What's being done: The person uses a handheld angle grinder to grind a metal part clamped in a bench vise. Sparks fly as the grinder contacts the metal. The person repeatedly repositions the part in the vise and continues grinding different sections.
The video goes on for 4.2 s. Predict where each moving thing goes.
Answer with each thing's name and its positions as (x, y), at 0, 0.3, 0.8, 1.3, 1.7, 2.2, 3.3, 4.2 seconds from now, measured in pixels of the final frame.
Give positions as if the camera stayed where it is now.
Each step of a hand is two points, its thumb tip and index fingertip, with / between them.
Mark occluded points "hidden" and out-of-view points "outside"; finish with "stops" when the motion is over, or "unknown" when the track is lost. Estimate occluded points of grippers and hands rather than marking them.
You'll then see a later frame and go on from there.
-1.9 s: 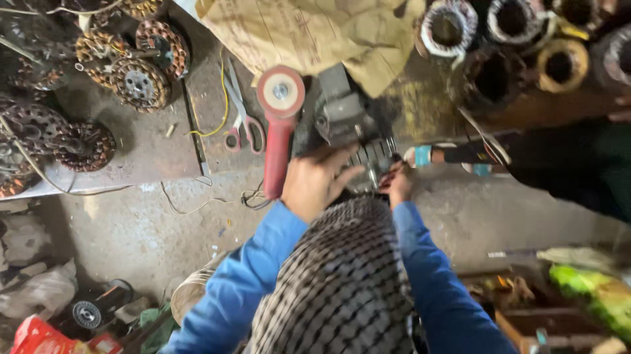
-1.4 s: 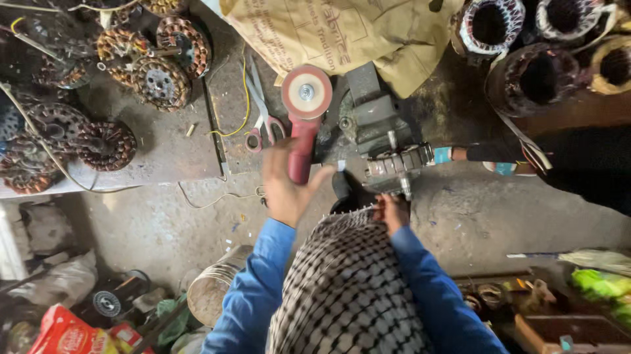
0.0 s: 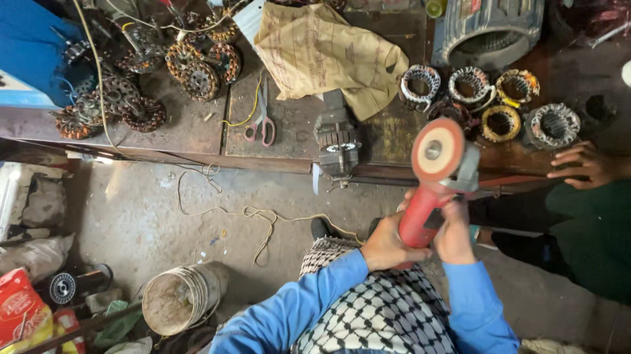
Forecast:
red angle grinder: (434, 184) (398, 177) (378, 161) (380, 162) (378, 166) (380, 161) (379, 160) (385, 153)
left hand: (429, 255)/(425, 225) (413, 244)/(409, 223) (405, 225)/(403, 209) (409, 226)/(406, 208) (408, 228)/(405, 212) (411, 223)/(407, 204) (407, 224)/(406, 207) (415, 218)/(413, 201)
right hand: (448, 195)/(423, 183) (384, 187)/(388, 175) (371, 168)/(374, 160) (373, 171)/(377, 162) (371, 176)/(374, 167) (374, 171)/(376, 163) (375, 170)/(378, 158) (378, 164)/(381, 152)

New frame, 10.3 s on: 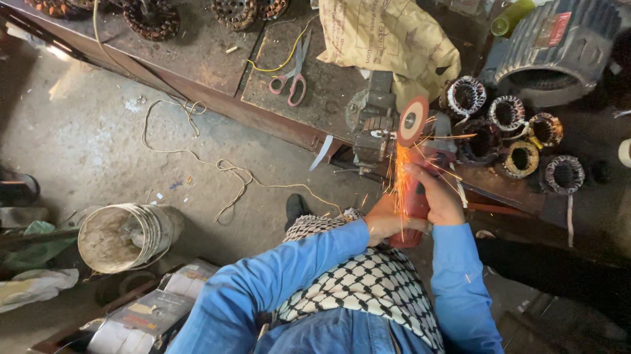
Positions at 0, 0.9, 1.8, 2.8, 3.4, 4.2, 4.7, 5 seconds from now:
red angle grinder: (422, 162) (423, 162) (421, 164) (423, 167) (447, 185) (433, 184) (424, 173) (422, 170)
left hand: (425, 229)/(425, 211) (427, 229)/(427, 211) (425, 230)/(424, 210) (425, 235)/(426, 217) (438, 254)/(433, 234) (428, 251)/(424, 236) (427, 240)/(423, 225) (426, 236)/(420, 221)
right hand: (409, 169)/(418, 155) (411, 169)/(419, 155) (409, 170)/(419, 158) (409, 173)/(418, 160) (429, 190)/(433, 179) (416, 190)/(420, 179) (408, 179)/(410, 169) (407, 176)/(408, 167)

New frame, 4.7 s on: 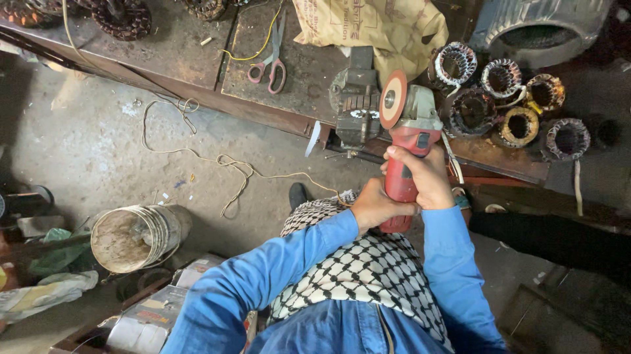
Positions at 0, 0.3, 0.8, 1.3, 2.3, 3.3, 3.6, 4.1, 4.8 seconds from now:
red angle grinder: (408, 144) (406, 141) (404, 139) (404, 136) (411, 139) (420, 150) (417, 141) stops
left hand: (416, 212)/(413, 198) (414, 209)/(410, 194) (412, 207)/(411, 188) (412, 205)/(411, 182) (418, 209)/(414, 190) (421, 225)/(428, 206) (422, 215)/(428, 195) (424, 212)/(430, 191) (421, 209)/(428, 188)

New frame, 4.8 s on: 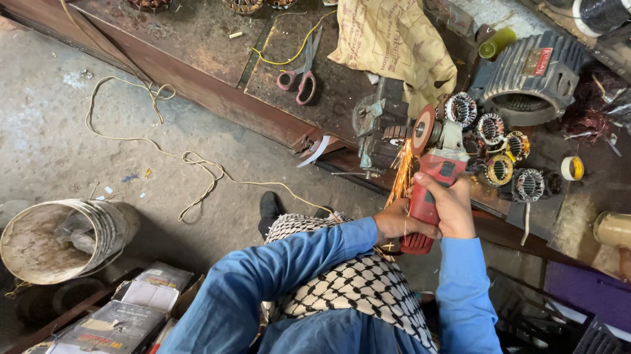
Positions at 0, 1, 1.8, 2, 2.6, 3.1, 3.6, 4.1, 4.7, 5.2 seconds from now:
red angle grinder: (435, 174) (435, 171) (448, 191) (450, 195) (463, 218) (448, 196) (430, 197) (442, 204) (429, 216) (425, 211)
left hand: (436, 237)/(437, 218) (437, 235)/(438, 219) (434, 255)/(434, 232) (432, 257)/(431, 237) (441, 279)/(444, 253) (433, 271)/(438, 256) (419, 273)/(427, 262) (426, 276)/(431, 265) (401, 285)/(412, 275) (405, 274)/(407, 260)
right hand: (419, 178)/(425, 167) (420, 172)/(424, 164) (465, 193)/(442, 183) (474, 203)/(441, 189) (450, 220)/(448, 201) (423, 198)/(431, 186) (403, 197)/(412, 193) (419, 204)/(424, 201) (405, 215)/(413, 207) (410, 208)/(412, 205)

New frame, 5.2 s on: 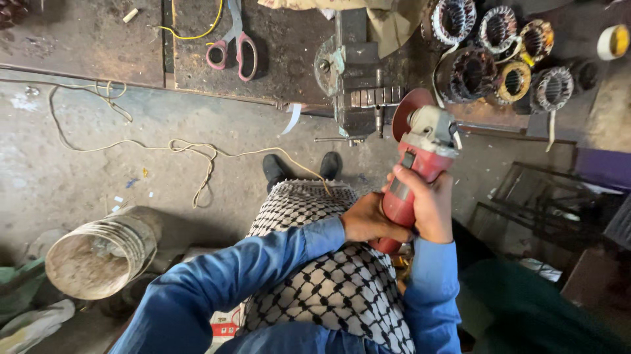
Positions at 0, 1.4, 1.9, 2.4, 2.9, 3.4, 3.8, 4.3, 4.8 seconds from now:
red angle grinder: (418, 164) (428, 178) (399, 168) (393, 164) (384, 173) (399, 172) (397, 174) (390, 175) (391, 173)
left hand: (406, 239)/(408, 218) (413, 240)/(405, 211) (386, 236)/(391, 216) (387, 228)/(388, 213) (380, 241)/(385, 220) (386, 232)/(386, 214) (383, 236)/(383, 219) (376, 245)/(383, 228) (377, 240)/(382, 224)
right hand: (400, 168)/(403, 160) (432, 175)/(418, 171) (392, 179)/(408, 159) (386, 166)/(399, 156) (376, 179)/(400, 168) (403, 164)/(395, 156) (398, 166)/(397, 162) (381, 174)/(398, 173) (384, 167)/(391, 164)

